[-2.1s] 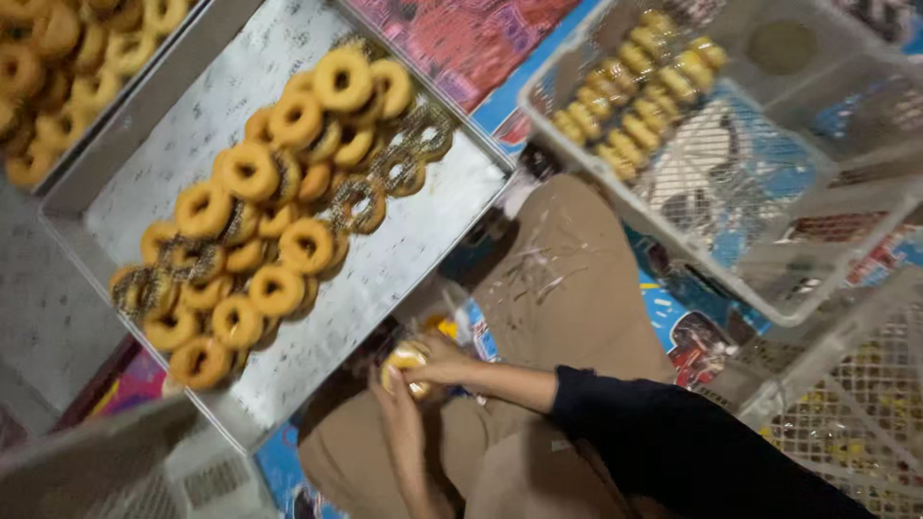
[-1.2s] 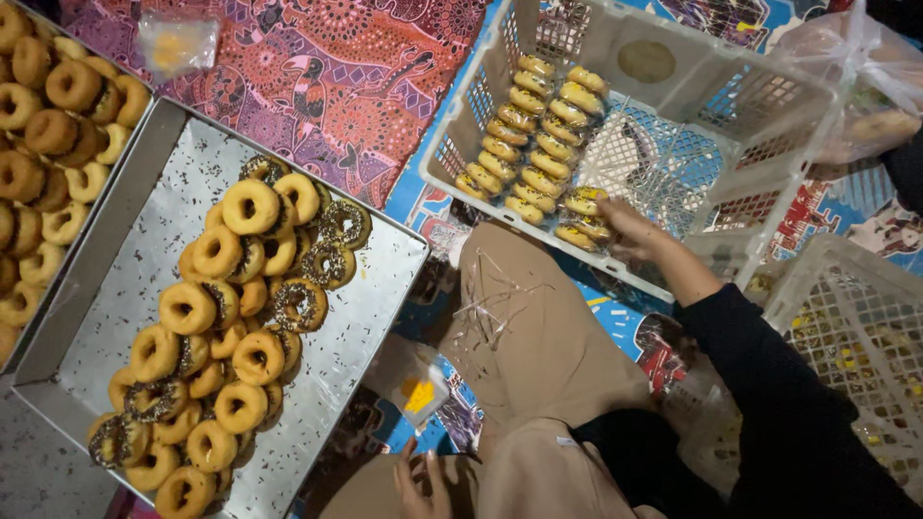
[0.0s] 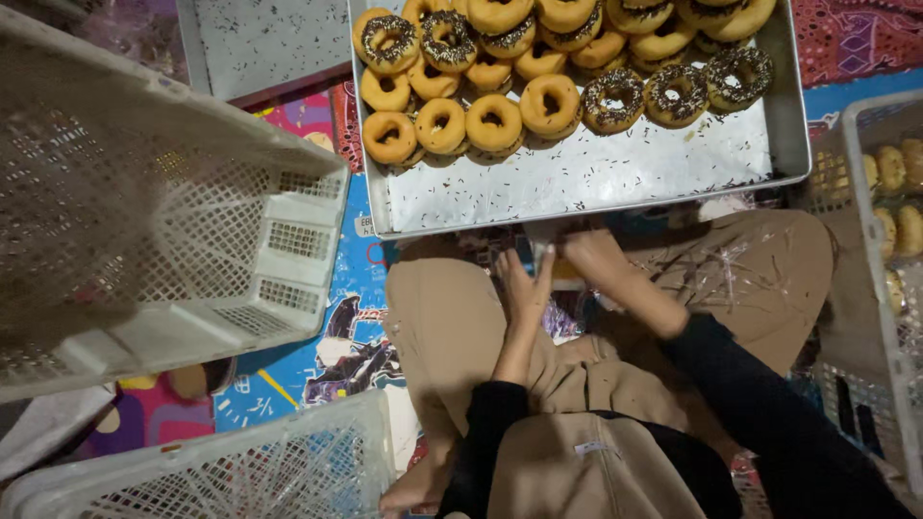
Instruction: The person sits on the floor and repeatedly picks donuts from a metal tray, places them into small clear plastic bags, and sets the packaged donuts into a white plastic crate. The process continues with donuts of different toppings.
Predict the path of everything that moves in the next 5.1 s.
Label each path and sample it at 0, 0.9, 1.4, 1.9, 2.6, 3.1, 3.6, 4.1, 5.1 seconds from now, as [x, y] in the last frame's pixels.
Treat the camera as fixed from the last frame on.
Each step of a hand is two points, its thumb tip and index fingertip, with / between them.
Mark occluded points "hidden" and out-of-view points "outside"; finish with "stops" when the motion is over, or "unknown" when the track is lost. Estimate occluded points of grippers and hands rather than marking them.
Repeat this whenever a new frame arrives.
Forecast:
chocolate sprinkle donut: [549, 105] [537, 116] [571, 284] [558, 283] [535, 273] [573, 273] [633, 368] [626, 386] [532, 374]
clear bag with yellow logo: [545, 248] [424, 261] [493, 247] [509, 269] [495, 289] [577, 291] [658, 410] [638, 396] [533, 375]
left hand: [549, 250]/[523, 245] [384, 257]/[404, 241] [461, 237]/[482, 220] [515, 279]/[495, 207] [494, 279]/[504, 226] [490, 283]/[487, 242] [577, 370]/[599, 324] [593, 315]/[583, 298] [507, 339]/[514, 340]
right hand: [566, 256]/[561, 246] [530, 138]/[554, 92] [590, 309]/[600, 268] [591, 311]/[598, 267] [575, 312]/[590, 289] [592, 315]/[595, 300] [659, 354]/[649, 332] [663, 318]/[656, 305] [691, 283]/[704, 242]

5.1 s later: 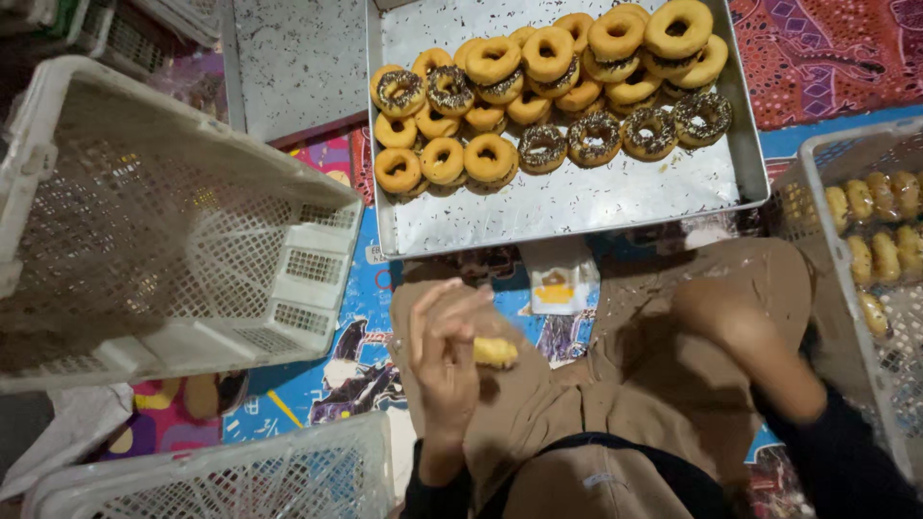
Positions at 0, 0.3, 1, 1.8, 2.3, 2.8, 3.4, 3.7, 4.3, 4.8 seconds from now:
chocolate sprinkle donut: [493, 352] [476, 296] [452, 290] [488, 265] [493, 271] stops
chocolate sprinkle donut: [489, 157] [489, 157] [489, 157] [489, 157] [489, 157] [489, 157] [487, 164] [526, 292] [510, 283] [475, 273]
clear bag with yellow logo: [493, 352] [476, 296] [455, 294] [488, 265] [493, 271] stops
clear bag with yellow logo: hidden hidden hidden [554, 259] [639, 285] [549, 276] [415, 267] [451, 267] [463, 266] [491, 280]
left hand: [469, 319]/[478, 322] [443, 285]/[445, 285] [436, 297]/[429, 309] [534, 257]/[531, 263] [542, 270]/[529, 255] [500, 266]/[523, 249] [374, 258]/[392, 241] [415, 258]/[429, 236] [463, 275]/[445, 215] [520, 286]/[513, 224]
right hand: [651, 289]/[660, 253] [503, 292]/[508, 297] [483, 305]/[494, 291] [556, 285]/[548, 279] [638, 314]/[631, 292] [543, 359]/[538, 298] [471, 187]/[489, 141] [515, 304]/[529, 252] [521, 305]/[530, 256] [565, 308]/[547, 293]

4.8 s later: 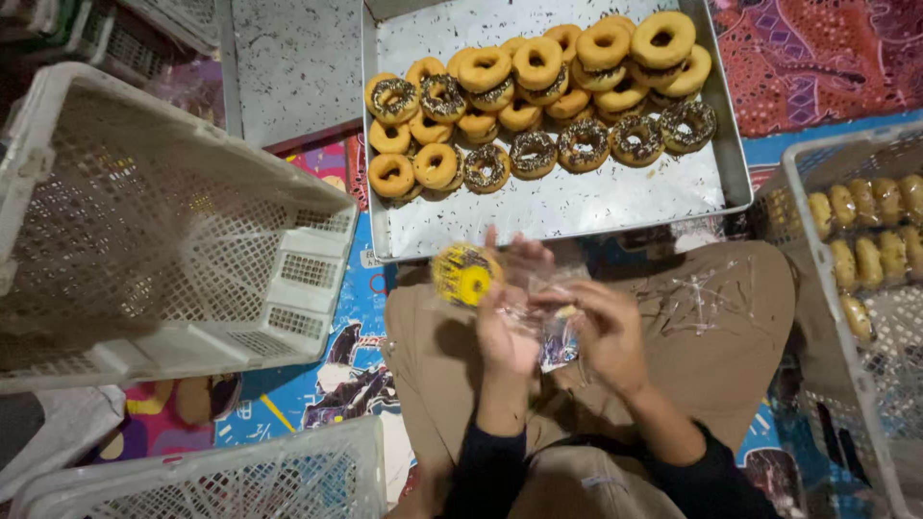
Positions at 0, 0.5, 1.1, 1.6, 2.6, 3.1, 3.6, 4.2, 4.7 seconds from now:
chocolate sprinkle donut: [467, 274] [604, 383] [518, 344] [459, 299] [474, 316] [497, 283] hidden hidden hidden
chocolate sprinkle donut: [436, 164] [436, 164] [436, 164] [436, 164] [436, 164] [436, 164] [436, 164] [424, 175] [492, 317]
clear bag with yellow logo: [479, 280] [606, 382] [527, 343] [458, 299] [470, 309] [496, 277] hidden hidden hidden
clear bag with yellow logo: hidden hidden hidden hidden [550, 281] [540, 277] [515, 297] [392, 314] [409, 283]
left hand: [507, 285]/[502, 224] [572, 341]/[559, 330] [514, 359]/[522, 355] [433, 310]/[430, 310] [449, 303]/[439, 325] [511, 275]/[491, 268] [479, 313]/[490, 277] [356, 306]/[366, 293] [383, 281]/[399, 264]
right hand: [551, 307]/[532, 291] [606, 317]/[597, 284] [573, 343]/[571, 311] [484, 310]/[488, 308] [550, 291]/[551, 291] [561, 280]/[554, 271] [512, 372]/[501, 317] [415, 165]/[391, 151] [488, 328]/[495, 276]

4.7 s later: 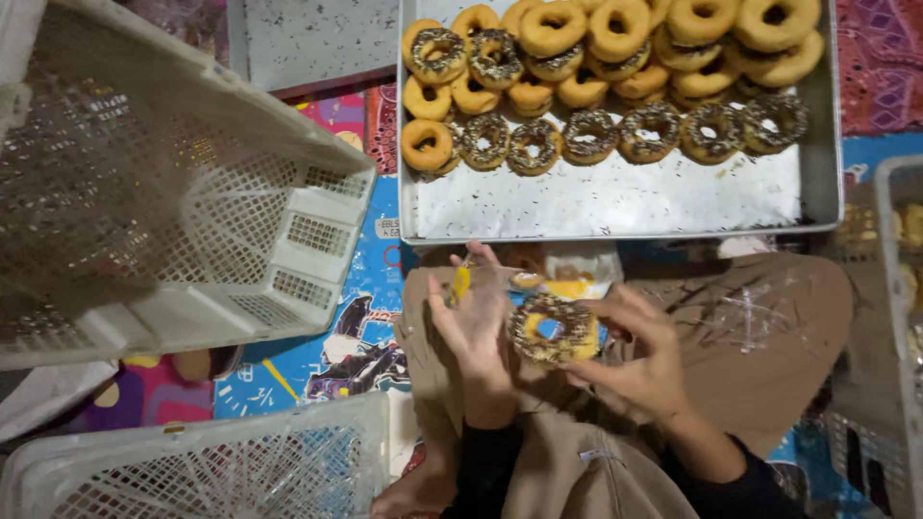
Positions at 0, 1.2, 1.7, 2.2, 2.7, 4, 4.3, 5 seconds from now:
chocolate sprinkle donut: [552, 329] [498, 330] [626, 445] [661, 405] [542, 369] [556, 272] [876, 303] hidden
clear bag with yellow logo: [464, 284] [495, 335] [640, 458] [672, 419] [548, 365] [564, 273] [898, 303] hidden
left hand: [435, 279]/[455, 262] [516, 360]/[479, 272] [613, 380]/[611, 383] [645, 431]/[651, 427] [522, 308]/[518, 311] [549, 257]/[550, 256] [645, 332]/[664, 278] [581, 294]/[551, 273]
right hand: [568, 356]/[581, 298] [603, 382]/[577, 336] [663, 400]/[658, 370] [663, 453]/[659, 446] [598, 377]/[580, 310] [565, 281]/[583, 246] [830, 332]/[899, 291] [870, 340]/[877, 324]

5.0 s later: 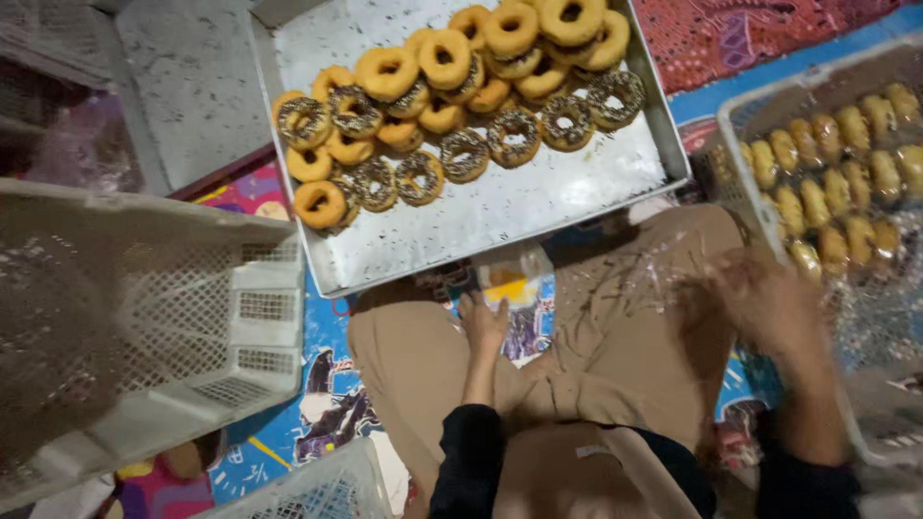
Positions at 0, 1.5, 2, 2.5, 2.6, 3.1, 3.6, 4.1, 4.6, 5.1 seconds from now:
chocolate sprinkle donut: [319, 203] [319, 203] [287, 223] [386, 344] [388, 350] [478, 348] [463, 378] [442, 421] [466, 387] [419, 374]
clear bag with yellow logo: [508, 285] [278, 373] [271, 360] [370, 347] [380, 348] [478, 354] [517, 429] [457, 433] [475, 385] [418, 369]
left hand: [504, 300]/[473, 287] [249, 376]/[256, 368] [239, 378]/[252, 354] [334, 351]/[339, 314] [352, 350]/[350, 306] [452, 359]/[445, 318] [508, 424]/[496, 424] [453, 461]/[449, 451] [454, 426]/[449, 418] [384, 336]/[386, 336]
right hand: [723, 287]/[730, 269] [313, 301]/[330, 300] [284, 247]/[299, 205] [398, 375]/[394, 326] [416, 379]/[399, 332] [505, 380]/[497, 367] [528, 416]/[511, 410] [544, 365]/[543, 355] [517, 403]/[494, 388] [441, 361]/[432, 331]

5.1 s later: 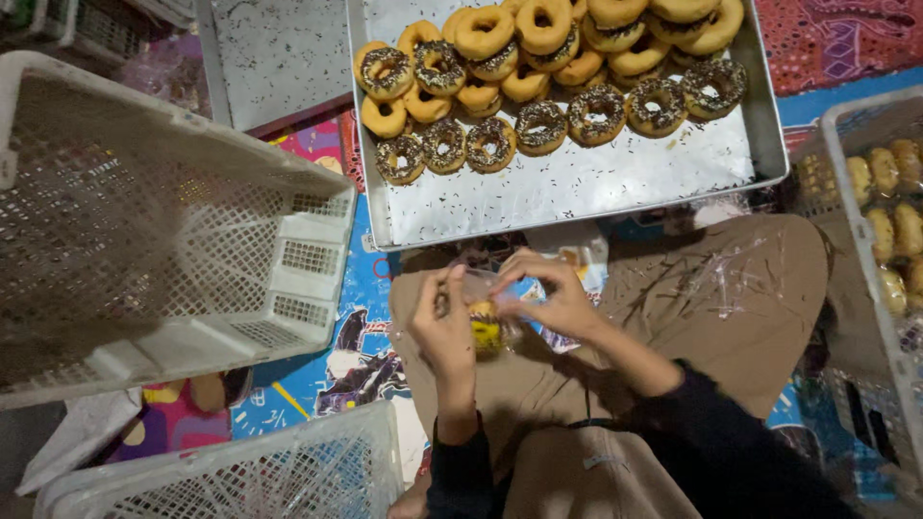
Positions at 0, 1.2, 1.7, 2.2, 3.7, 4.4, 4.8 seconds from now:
chocolate sprinkle donut: [486, 326] [504, 247] [504, 247] hidden hidden hidden hidden
chocolate sprinkle donut: [714, 88] [714, 88] [716, 86] [636, 208] [586, 336] [500, 329] [472, 344]
clear bag with yellow logo: [486, 320] [504, 247] [504, 247] hidden hidden hidden hidden
clear bag with yellow logo: hidden [599, 257] [468, 272] [472, 235] [593, 361] [503, 329] [473, 347]
left hand: [457, 282]/[457, 283] [622, 306]/[623, 286] [437, 267]/[454, 259] [440, 234]/[460, 214] [587, 372]/[578, 363] [470, 305]/[466, 303] [449, 340]/[443, 342]
right hand: [509, 316]/[503, 285] [600, 305]/[598, 275] [705, 131]/[742, 49] [643, 230]/[687, 115] [602, 397]/[597, 375] [538, 337]/[531, 303] [539, 369]/[540, 368]

